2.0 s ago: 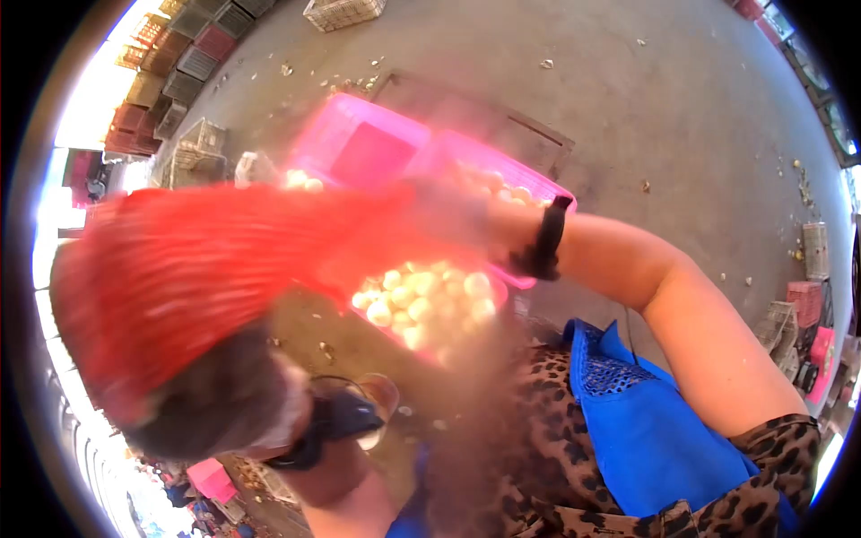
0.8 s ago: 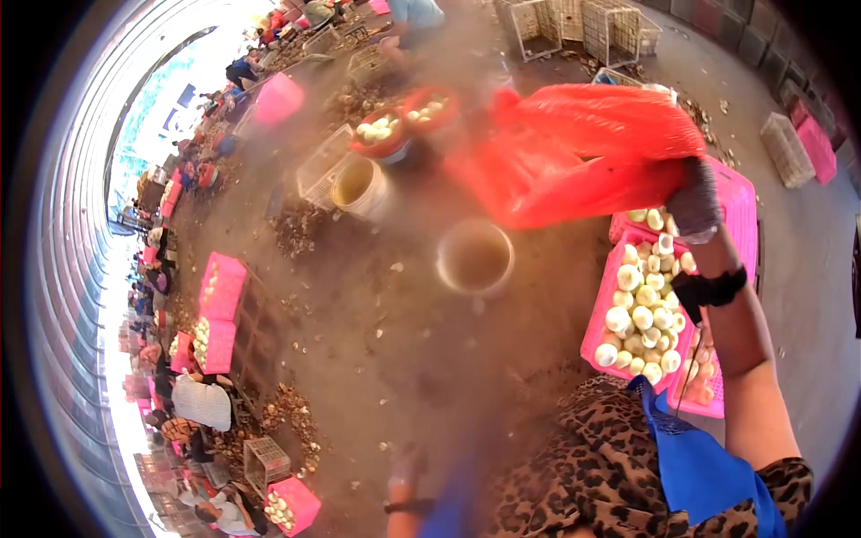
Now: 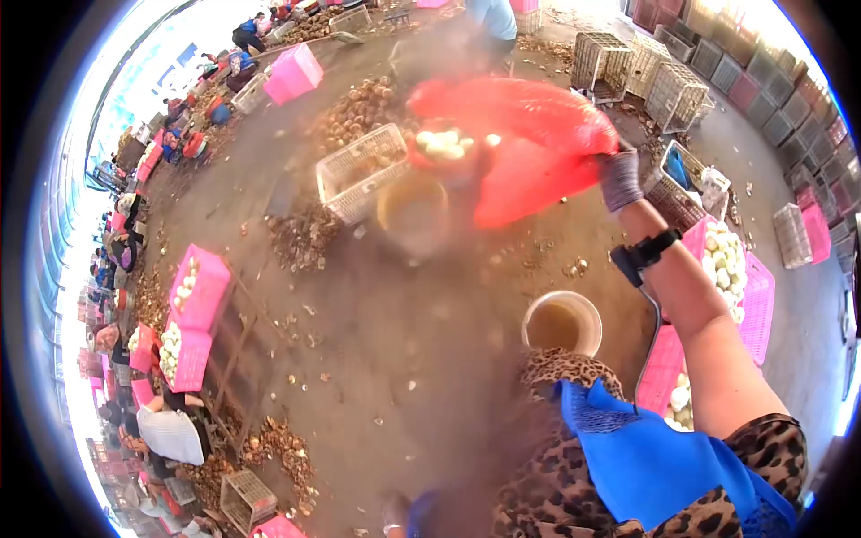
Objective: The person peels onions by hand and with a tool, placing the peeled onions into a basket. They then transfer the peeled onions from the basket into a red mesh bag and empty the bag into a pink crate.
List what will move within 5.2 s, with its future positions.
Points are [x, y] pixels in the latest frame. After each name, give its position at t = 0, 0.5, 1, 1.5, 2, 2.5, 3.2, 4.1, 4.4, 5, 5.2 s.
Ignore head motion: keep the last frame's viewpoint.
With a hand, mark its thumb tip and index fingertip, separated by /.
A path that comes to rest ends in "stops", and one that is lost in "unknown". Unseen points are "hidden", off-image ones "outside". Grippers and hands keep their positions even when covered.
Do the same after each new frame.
empty red mesh bag: [525, 141] [444, 143] [495, 117] [439, 138] [411, 188] [410, 192] [430, 195] [416, 181] [416, 184] [429, 193] [419, 180]
left hand: [401, 488]/[400, 488] [357, 374]/[359, 377] [328, 266]/[327, 264] [437, 147]/[440, 135] [431, 203]/[437, 207] [413, 219]/[420, 222] [421, 217]/[420, 216] [377, 206]/[379, 209] [384, 212]/[390, 215] [413, 212]/[418, 214] [387, 207]/[392, 208]
right hand: [590, 146]/[587, 133] [493, 118]/[488, 113] [538, 131]/[542, 127] [463, 129]/[464, 133] [415, 180]/[415, 177] [412, 190]/[411, 192] [449, 179]/[462, 174] [448, 156]/[450, 163] [463, 162]/[459, 164] [460, 168]/[460, 169] [457, 159]/[458, 159]

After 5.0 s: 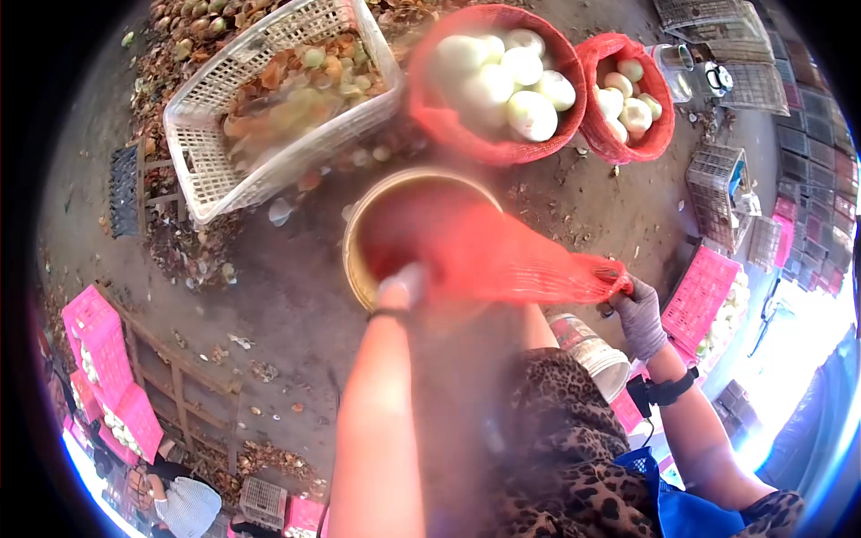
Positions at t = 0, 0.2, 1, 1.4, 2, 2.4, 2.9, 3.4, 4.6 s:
empty red mesh bag: [484, 253] [477, 245] [431, 240] [428, 255] [427, 257] [426, 256] [433, 257] [438, 252] [793, 253]
yellowish plastic bucket: [422, 245] [422, 245] [422, 245] [422, 245] [422, 245] [422, 245] [422, 245] [439, 254] [804, 259]
left hand: [422, 254]/[428, 248] [379, 287]/[386, 276] [336, 247]/[345, 254] [368, 310]/[369, 304] [403, 321]/[398, 308] [390, 309]/[379, 294] [353, 322]/[362, 336] [371, 281]/[358, 275] [839, 296]/[801, 252]
right hand: [613, 287]/[607, 280] [615, 259]/[608, 242] [521, 253]/[525, 252] [514, 262]/[520, 258] [518, 256]/[519, 250] [516, 253]/[518, 250] [508, 291]/[504, 273] [530, 258]/[522, 248] [824, 245]/[810, 233]

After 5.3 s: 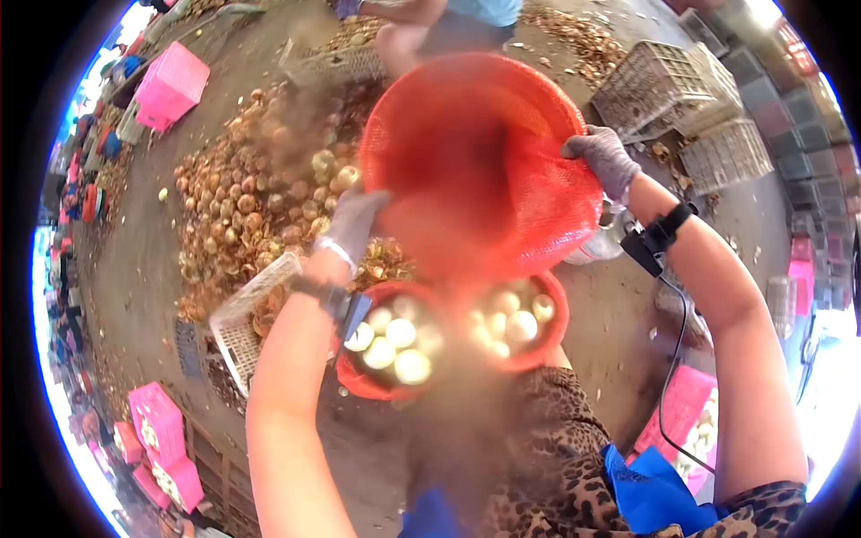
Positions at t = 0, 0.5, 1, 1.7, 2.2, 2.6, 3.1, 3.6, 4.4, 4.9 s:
empty red mesh bag: [478, 168] [466, 192] stops
yellowish plastic bucket: [478, 171] [466, 194] stops
red mesh bag of peeled onions: [511, 320] [511, 320] [511, 320] [507, 312] [513, 316] [520, 317] [519, 319] [528, 318] [536, 318] [547, 326]
left hand: [382, 197]/[384, 188] [420, 201]/[414, 202] [348, 289]/[342, 286] [474, 358]/[468, 351] [473, 331]/[482, 336] [484, 314]/[475, 322] [482, 358]/[479, 356] [495, 354]/[500, 355] [478, 351]/[471, 339] [491, 317]/[488, 314]
right hand: [564, 147]/[560, 144] [509, 180]/[510, 178] [554, 234]/[550, 230] [526, 253]/[519, 263] [548, 274]/[544, 275] [567, 300]/[564, 298] [575, 326]/[570, 317] [588, 319]/[586, 303] [601, 323]/[586, 318] [600, 366]/[593, 355]

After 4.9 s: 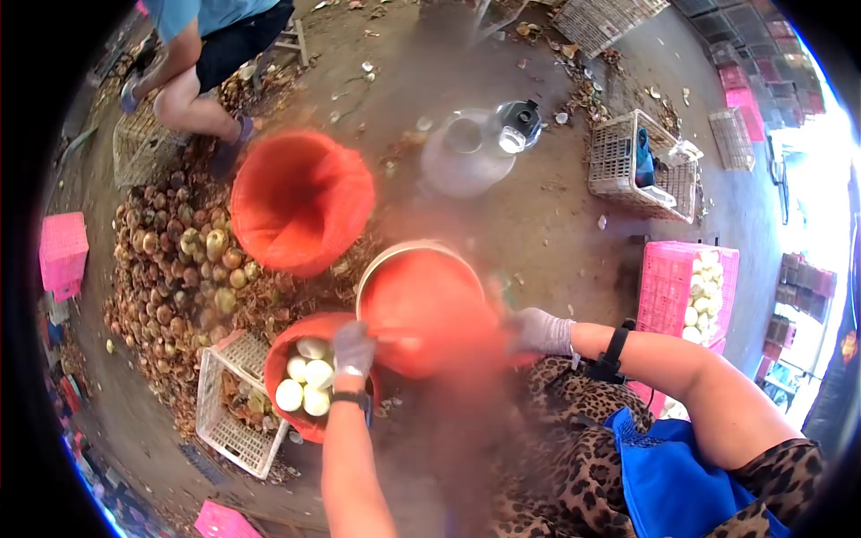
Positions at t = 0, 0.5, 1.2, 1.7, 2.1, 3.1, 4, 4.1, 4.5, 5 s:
red mesh bag of peeled onions: [430, 319] [517, 337] [520, 343] [437, 340] [414, 342] [416, 451] [570, 459] [592, 464] [688, 466] [754, 434]
left hand: [369, 334]/[366, 333] [444, 441]/[440, 429] [457, 337]/[479, 338] [468, 384]/[456, 384] [488, 402]/[480, 391] [348, 418]/[346, 408] [443, 396]/[439, 377] [491, 402]/[485, 380] [700, 414]/[687, 399] [773, 399]/[763, 404]
right hand: [509, 347]/[498, 334] [601, 352]/[588, 344] [655, 353]/[613, 357] [529, 309]/[517, 314] [452, 326]/[439, 339] [558, 524]/[558, 497] [613, 491]/[613, 473] [620, 488]/[616, 473] [701, 476]/[696, 471] [749, 437]/[748, 433]

